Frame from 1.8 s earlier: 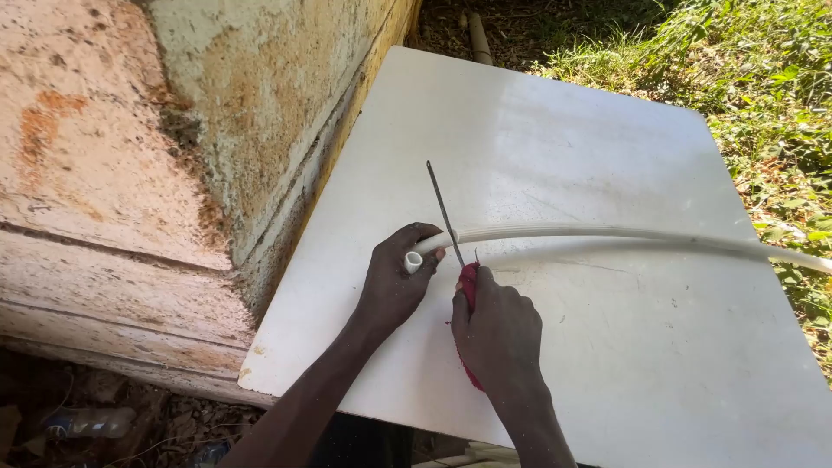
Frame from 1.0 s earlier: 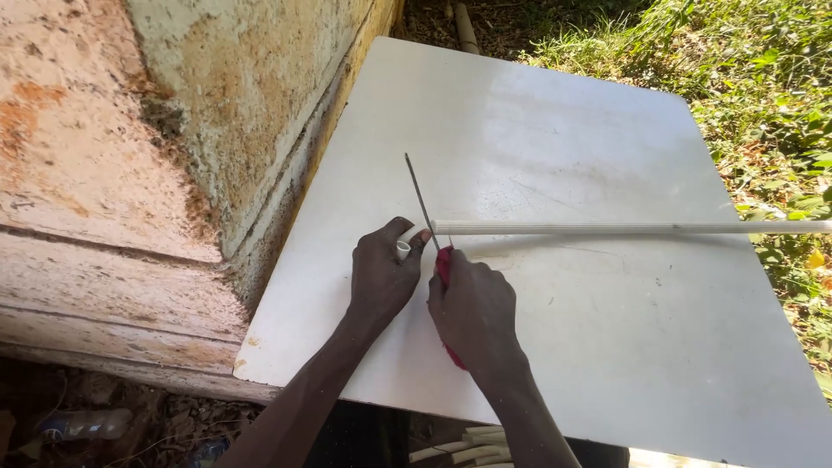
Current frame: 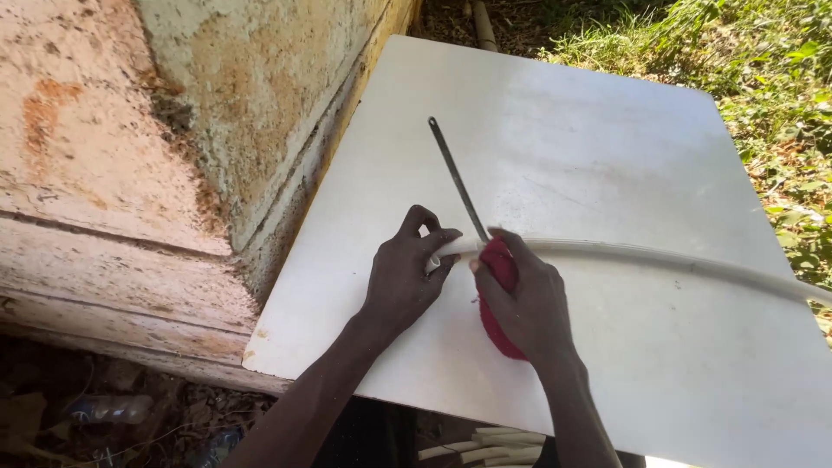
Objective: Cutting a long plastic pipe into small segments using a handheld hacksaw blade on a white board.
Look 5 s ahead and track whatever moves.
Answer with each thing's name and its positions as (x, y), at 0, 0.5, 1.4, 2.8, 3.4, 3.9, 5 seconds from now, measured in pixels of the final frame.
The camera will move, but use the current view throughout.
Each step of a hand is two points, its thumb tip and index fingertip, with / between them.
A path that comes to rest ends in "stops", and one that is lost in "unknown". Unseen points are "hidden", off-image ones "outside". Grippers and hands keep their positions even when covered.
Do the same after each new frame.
hacksaw blade with red cloth grip: (489, 243) (472, 222) (456, 218) (484, 256) (470, 262) (478, 264) (478, 286)
long curved white plastic pipe: (643, 256) (623, 253) (593, 251) (612, 252) (624, 250) (616, 243) (665, 276)
short white pipe segment: (433, 261) (391, 254) (405, 247) (407, 247) (413, 251) hidden (410, 248)
short white pipe segment: (455, 246) (410, 242) (429, 237) (434, 236) stops
left hand: (450, 259)/(458, 240) (421, 259)/(422, 225) (427, 244)/(433, 227) (433, 247)/(434, 231) (427, 247)/(432, 231) (432, 248)/(437, 232) (436, 247)/(437, 232)
right hand: (476, 258)/(488, 238) (463, 244)/(464, 242) (452, 242)/(452, 232) (488, 277)/(499, 282) (474, 283)/(483, 283) (482, 280)/(490, 286) (485, 316)/(491, 312)

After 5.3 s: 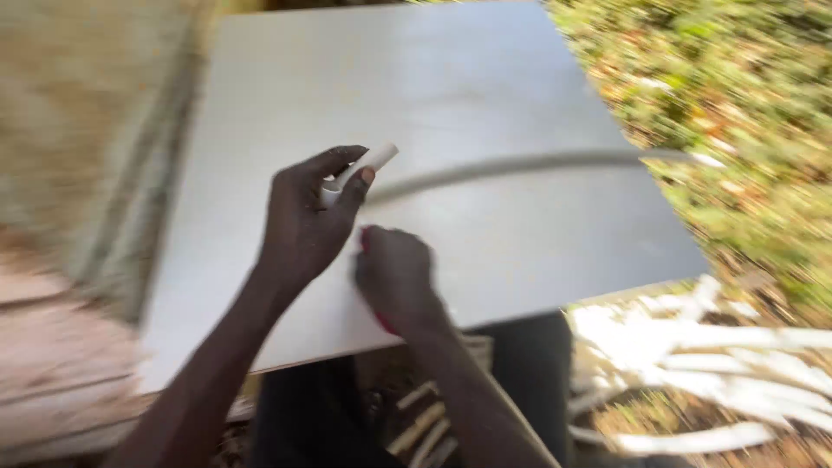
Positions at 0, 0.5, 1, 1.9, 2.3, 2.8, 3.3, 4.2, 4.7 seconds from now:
hacksaw blade with red cloth grip: (365, 234) hidden hidden (329, 210) (335, 209) (350, 195) (339, 189) stops
long curved white plastic pipe: (546, 160) (546, 160) (546, 160) (440, 132) (450, 137) (435, 97) (437, 120) (453, 117) (448, 111)
left hand: (368, 171)/(367, 154) (736, 463)/(752, 432) (567, 228)/(520, 253) (291, 203)/(269, 195) (290, 187)/(279, 201) (302, 188)/(274, 193) (316, 179)/(289, 193) (322, 187)/(295, 195) (329, 190)/(307, 195)
right hand: (362, 255)/(368, 253) (516, 309)/(516, 308) (445, 293)/(442, 290) (340, 228)/(355, 242) (344, 226)/(355, 239) (354, 212)/(368, 228) (344, 206)/(360, 221) (353, 209)/(362, 218) (346, 201)/(364, 225)

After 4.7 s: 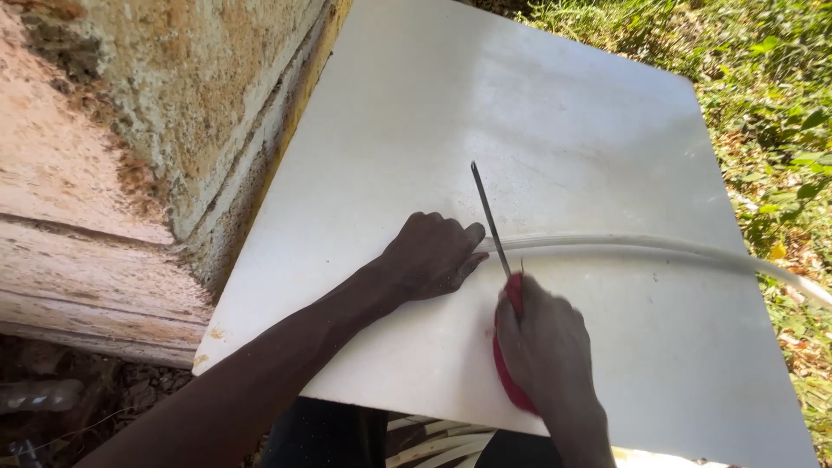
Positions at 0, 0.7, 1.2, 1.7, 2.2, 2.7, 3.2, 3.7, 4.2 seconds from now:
hacksaw blade with red cloth grip: (510, 278) (514, 297) (494, 247) (505, 273) (510, 300) (502, 270) (492, 247) (502, 283) (511, 303)
long curved white plastic pipe: (650, 242) (644, 241) (636, 235) (639, 235) (644, 250) (627, 216) (636, 227) (640, 237) (650, 234)
left hand: (482, 256)/(456, 249) (473, 253)/(472, 236) (474, 255)/(451, 253) (479, 252)/(455, 248) (472, 256)/(471, 238) (470, 250)/(465, 236) (475, 251)/(449, 252) (474, 239)/(449, 240) (477, 237)/(468, 238)
right hand: (513, 289)/(515, 319) (518, 324)/(522, 317) (496, 267)/(496, 283) (507, 289)/(514, 313) (515, 333)/(522, 316) (496, 295)/(506, 286) (494, 273)/(495, 281) (503, 301)/(513, 319) (514, 335)/(520, 319)

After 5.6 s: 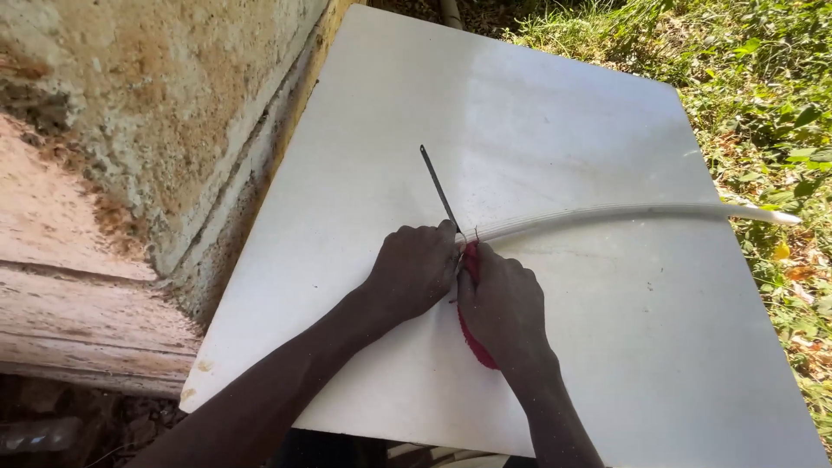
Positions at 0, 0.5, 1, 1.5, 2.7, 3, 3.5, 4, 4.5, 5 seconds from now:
hacksaw blade with red cloth grip: (465, 247) (466, 251) (476, 287) (463, 256) (457, 266) (466, 272) (454, 280) (504, 256) (471, 233) (475, 239)
long curved white plastic pipe: (611, 211) (613, 197) (588, 190) (634, 235) (604, 211) (623, 225) (605, 204) (605, 215) (620, 257) (623, 264)
short white pipe segment: hidden hidden hidden hidden hidden hidden hidden (424, 225) (435, 246) (430, 246)
left hand: (449, 250)/(443, 249) (446, 219)/(440, 222) (440, 209)/(436, 233) (444, 244)/(437, 232) (428, 212)/(409, 223) (436, 219)/(421, 230) (437, 231)/(436, 211) (432, 235)/(433, 223) (433, 255)/(438, 227) (434, 254)/(436, 234)
right hand: (468, 276)/(476, 264) (465, 281)/(474, 263) (477, 316)/(482, 304) (465, 284)/(476, 265) (460, 285)/(466, 310) (469, 292)/(476, 316) (458, 304)/(466, 319) (507, 275)/(510, 299) (472, 258)/(488, 234) (477, 262)/(490, 240)

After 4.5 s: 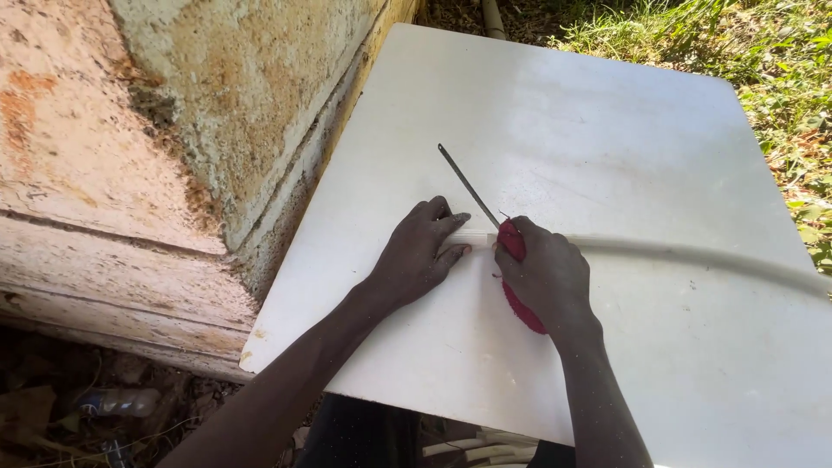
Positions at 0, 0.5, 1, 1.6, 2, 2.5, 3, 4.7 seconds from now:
hacksaw blade with red cloth grip: (501, 227) (504, 232) (503, 232) (528, 235) (503, 276) (502, 275) (493, 248) (486, 319)
long curved white plastic pipe: (650, 248) (652, 254) (641, 251) (646, 250) (662, 252) (657, 277) (665, 260) (614, 294)
left hand: (462, 246)/(467, 221) (463, 245)/(465, 227) (458, 248)/(461, 234) (456, 250)/(458, 234) (459, 250)/(460, 237) stops
right hand: (500, 251)/(517, 229) (505, 254)/(519, 234) (507, 256)/(520, 232) (530, 256)/(541, 249) (513, 302)/(523, 290) (512, 291)/(513, 301) (495, 279)/(504, 294) (489, 355)/(478, 341)

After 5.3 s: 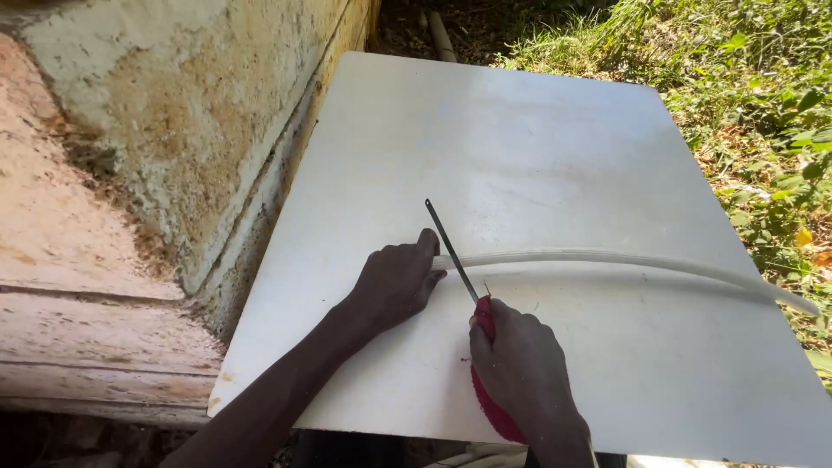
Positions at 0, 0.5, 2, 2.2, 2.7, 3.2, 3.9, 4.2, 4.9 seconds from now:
hacksaw blade with red cloth grip: (478, 302) (478, 301) (489, 315) (463, 260) (479, 291) (488, 315) (481, 296) (463, 262) (470, 282)
long curved white plastic pipe: (624, 257) (595, 238) (575, 230) (576, 221) (572, 228) (568, 228) (576, 223) (573, 216) (570, 227)
right hand: (485, 324)/(493, 345) (481, 321)/(487, 328) (488, 331)/(501, 343) (467, 285)/(473, 300) (480, 312)/(486, 309) (491, 333)/(498, 321) (482, 312)/(494, 326) (467, 290)/(473, 306) (479, 302)/(490, 317)

